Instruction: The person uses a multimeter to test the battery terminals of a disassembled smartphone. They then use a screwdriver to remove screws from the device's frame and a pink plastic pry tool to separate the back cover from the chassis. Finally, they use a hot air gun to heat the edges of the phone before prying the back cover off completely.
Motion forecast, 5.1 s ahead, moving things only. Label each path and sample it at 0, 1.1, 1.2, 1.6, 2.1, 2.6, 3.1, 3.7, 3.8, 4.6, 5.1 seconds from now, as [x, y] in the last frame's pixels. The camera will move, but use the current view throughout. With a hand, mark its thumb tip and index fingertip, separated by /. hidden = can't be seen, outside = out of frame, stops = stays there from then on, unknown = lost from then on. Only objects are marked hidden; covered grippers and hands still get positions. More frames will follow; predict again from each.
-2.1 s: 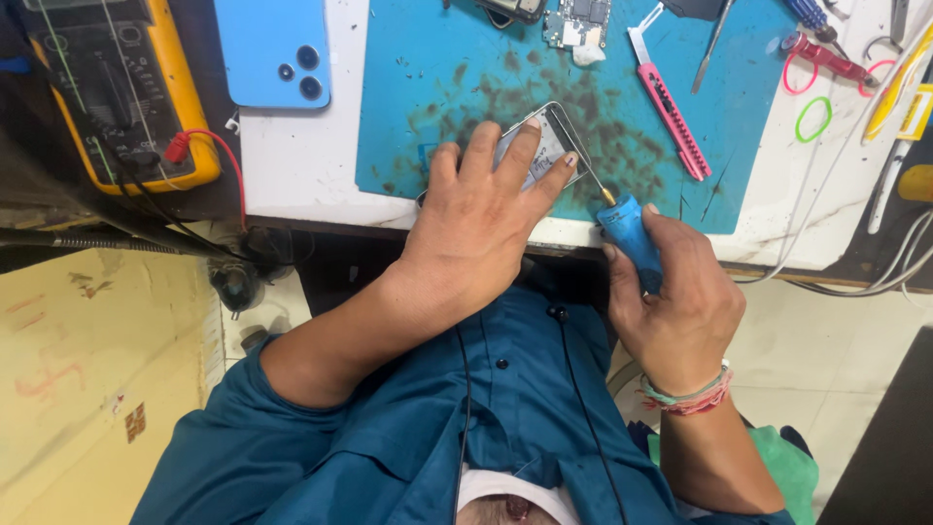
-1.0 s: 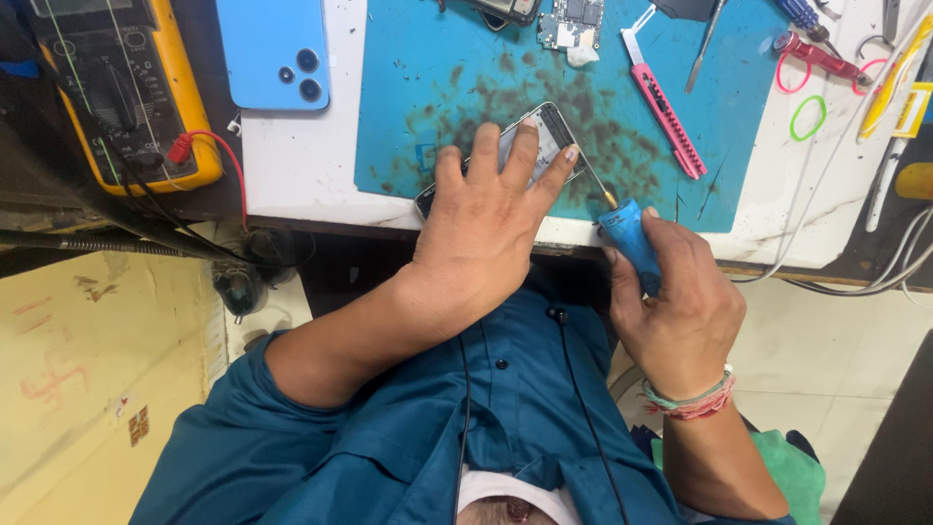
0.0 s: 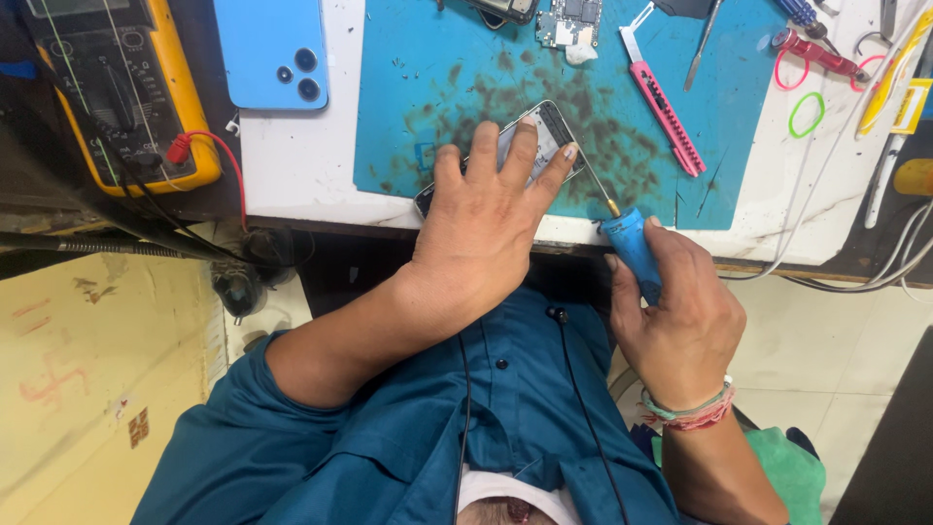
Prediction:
blue rotary tool with metal rod: [631, 249] [653, 280] [655, 283] [657, 287] [640, 271] [639, 265] [645, 260] [650, 258] [647, 259] [633, 269] [787, 140]
left hand: [519, 213]/[566, 140] [519, 213]/[569, 143] [520, 213]/[570, 143] [520, 214]/[570, 145] [519, 215]/[568, 146] [519, 215]/[568, 143] [520, 219]/[568, 144] [521, 218]/[568, 143] [522, 216]/[569, 145] [523, 215]/[569, 143] [539, 215]/[534, 116]
right hand: [618, 261]/[650, 223] [635, 289]/[670, 255] [636, 292]/[671, 259] [636, 296]/[670, 265] [620, 278]/[655, 244] [621, 274]/[653, 240] [627, 268]/[659, 234] [629, 268]/[661, 232] [629, 269]/[661, 233] [621, 282]/[658, 254] [716, 172]/[752, 134]

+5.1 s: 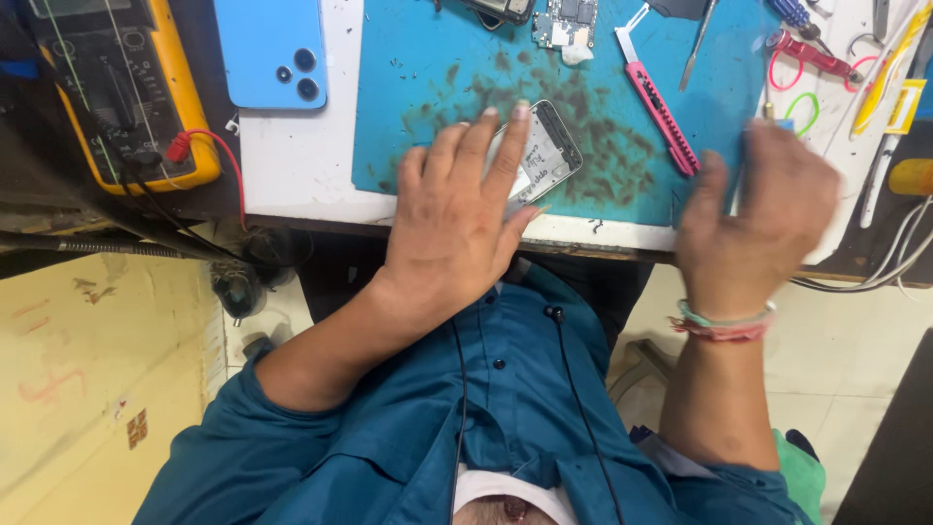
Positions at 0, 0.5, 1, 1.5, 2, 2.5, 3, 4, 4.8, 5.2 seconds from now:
blue rotary tool with metal rod: [773, 128] [774, 175] stops
pink utility knife: [660, 117] [696, 127] [717, 173] [707, 213] [657, 293] [638, 324] [691, 301] [708, 250] [689, 340] [717, 326]
smartphone chassis with circuit board and battery: [525, 160] [493, 233] [500, 258] [507, 263] [518, 303] [516, 312] [527, 325] [534, 322] [529, 318] [532, 328]
left hand: [533, 212]/[525, 113] [509, 212]/[517, 196] [455, 170]/[546, 194] [468, 170]/[558, 199] [502, 220]/[573, 249] [504, 233]/[569, 282] [520, 254]/[578, 318] [523, 248]/[589, 286] [519, 246]/[587, 288] [524, 258]/[582, 317]
right hand: [709, 167]/[743, 128] [699, 145]/[714, 146] [657, 156]/[674, 155] [646, 165]/[653, 160] [556, 247]/[579, 245] [555, 253]/[571, 256] [582, 268]/[593, 262] [602, 258]/[610, 249] [585, 278]/[606, 278] [592, 281]/[607, 280]

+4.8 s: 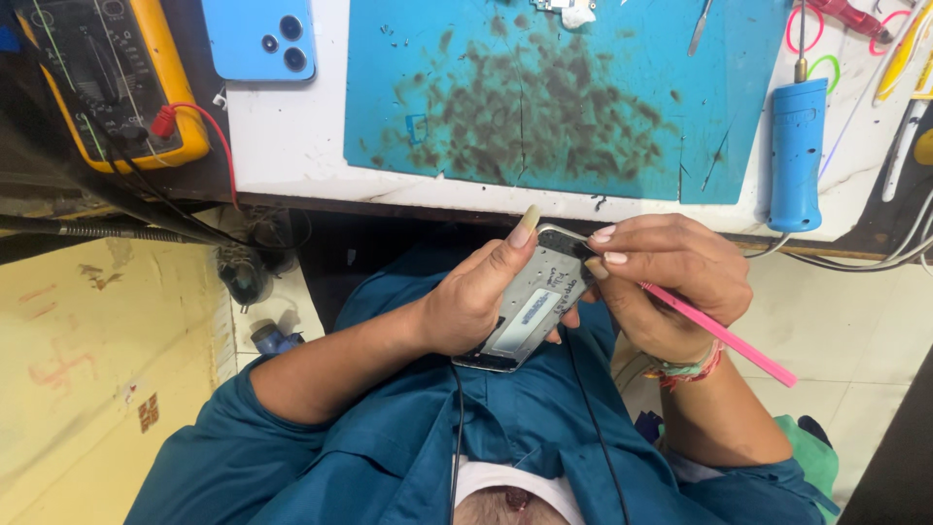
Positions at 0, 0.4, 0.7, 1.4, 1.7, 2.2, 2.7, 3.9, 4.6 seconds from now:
pink utility knife: [703, 321] [732, 305] [745, 229] [749, 104] [720, 24] stops
smartphone chassis with circuit board and battery: [534, 300] [536, 310] [542, 311] [523, 276] [531, 200] [577, 124] [584, 126] [605, 103] [616, 78]
left hand: [523, 225]/[594, 269] [528, 236]/[589, 299] [533, 242]/[593, 307] [493, 197]/[576, 219] [501, 169]/[503, 111] [516, 115]/[555, 112] [518, 115]/[554, 140] [533, 148]/[552, 122] [561, 159]/[567, 132]
right hand: [592, 258]/[614, 258] [599, 261]/[615, 260] [617, 261]/[624, 249] [688, 115]/[649, 102] [600, 177]/[563, 161] [647, 132]/[603, 121] [657, 118]/[606, 93] [658, 128]/[621, 98] [665, 131]/[626, 114]

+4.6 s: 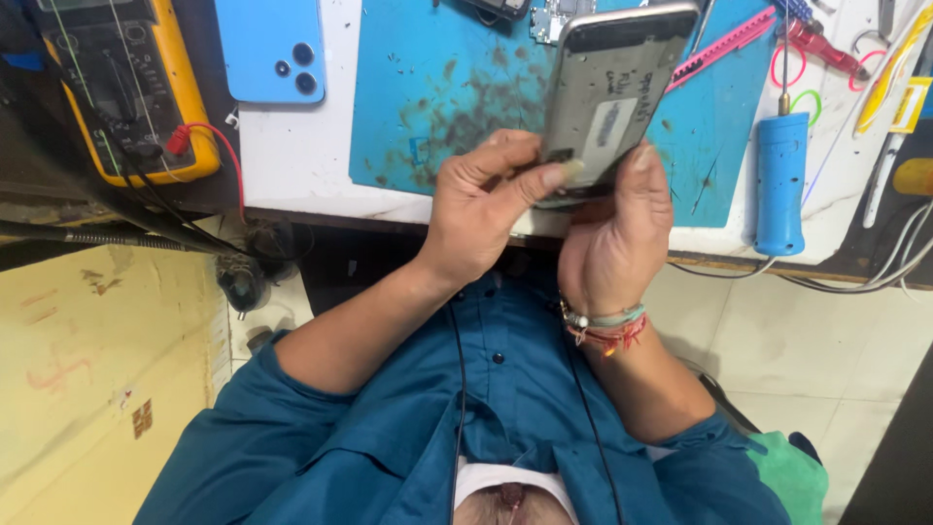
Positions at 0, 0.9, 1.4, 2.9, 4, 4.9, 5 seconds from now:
smartphone chassis with circuit board and battery: [611, 105] [513, 173] [504, 279] [514, 169] [526, 164] [551, 162] [554, 163]
beige phone back housing: hidden hidden hidden [365, 125] [264, 112] [808, 38] [799, 3]
left hand: [558, 179]/[565, 153] [451, 167]/[551, 115] [489, 236]/[545, 248] [285, 191]/[353, 57] [148, 188]/[234, 33] [529, 195]/[556, 111] [527, 196]/[545, 116]
right hand: [657, 156]/[620, 139] [589, 206]/[552, 193] [535, 259]/[533, 246] [550, 224]/[573, 175] [527, 206]/[568, 147] [803, 152]/[784, 107] [773, 166]/[777, 122]

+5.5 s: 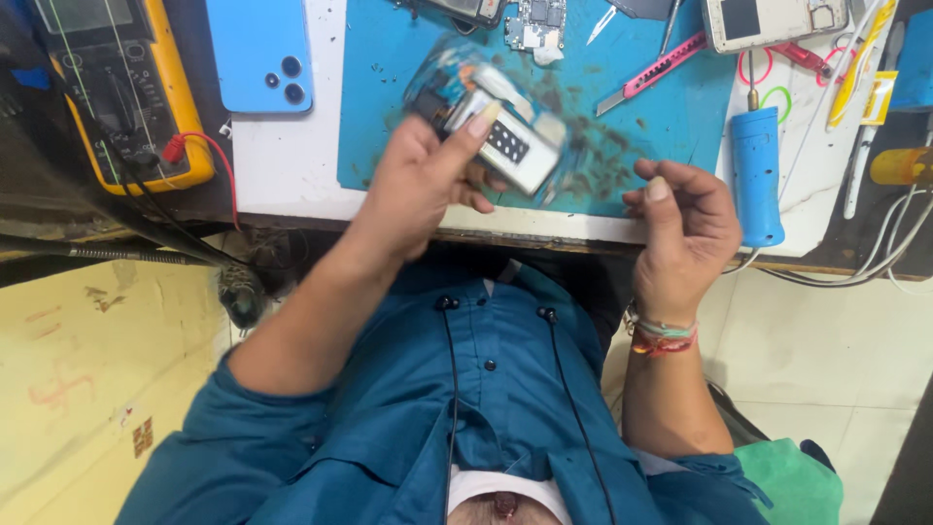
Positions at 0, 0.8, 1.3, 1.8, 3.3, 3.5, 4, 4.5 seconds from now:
smartphone chassis with circuit board and battery: [488, 124] [508, 143] [507, 141] [513, 147] stops
red precision screwdriver: [800, 57] [770, 41] [881, 2] [669, 136] [608, 127] [609, 126] [616, 126] [597, 123]
left hand: [490, 123]/[509, 129] [492, 198]/[473, 115] [505, 186]/[462, 64] [509, 191]/[468, 70] [506, 191]/[465, 72] [507, 190]/[467, 71] [506, 190]/[465, 71] [496, 184]/[482, 132]
right hand: [659, 181]/[667, 166] [798, 67]/[805, 40] [855, 53]/[888, 9] [690, 136]/[776, 105] [635, 126]/[639, 90] [635, 124]/[641, 87] [642, 131]/[662, 89] [630, 123]/[682, 76]

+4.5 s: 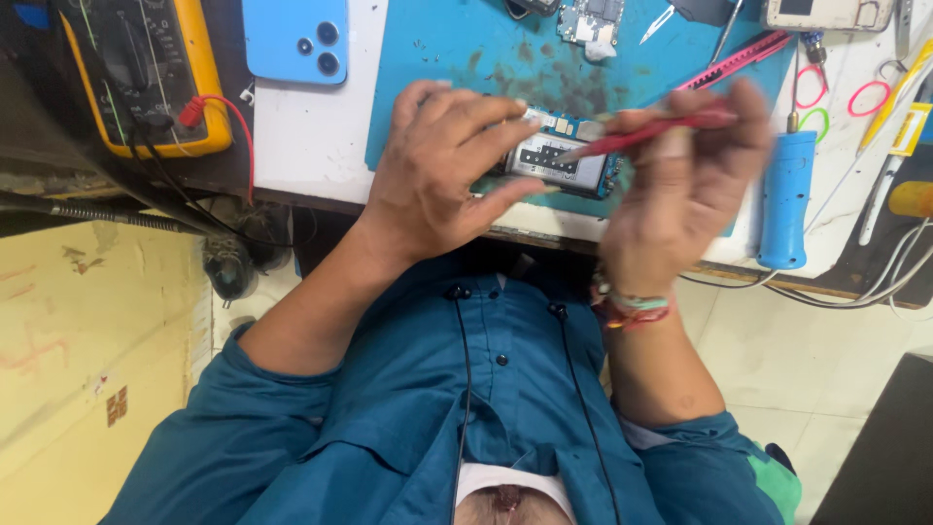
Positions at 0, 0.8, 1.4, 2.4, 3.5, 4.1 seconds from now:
smartphone chassis with circuit board and battery: [551, 155] [515, 138] [520, 140] [500, 137] [522, 140] [504, 137]
red precision screwdriver: [646, 133] [540, 96] [506, 76] [496, 95] [574, 86] [560, 92]
left hand: [532, 185]/[526, 131] [472, 155]/[466, 140] [470, 155]/[466, 140] [474, 154]/[468, 139] [467, 145]/[465, 120] [452, 140]/[453, 118]
right hand: [680, 137]/[740, 94] [554, 96]/[587, 56] [517, 66]/[501, 38] [509, 84]/[497, 48] [585, 94]/[643, 40] [528, 111]/[547, 45]

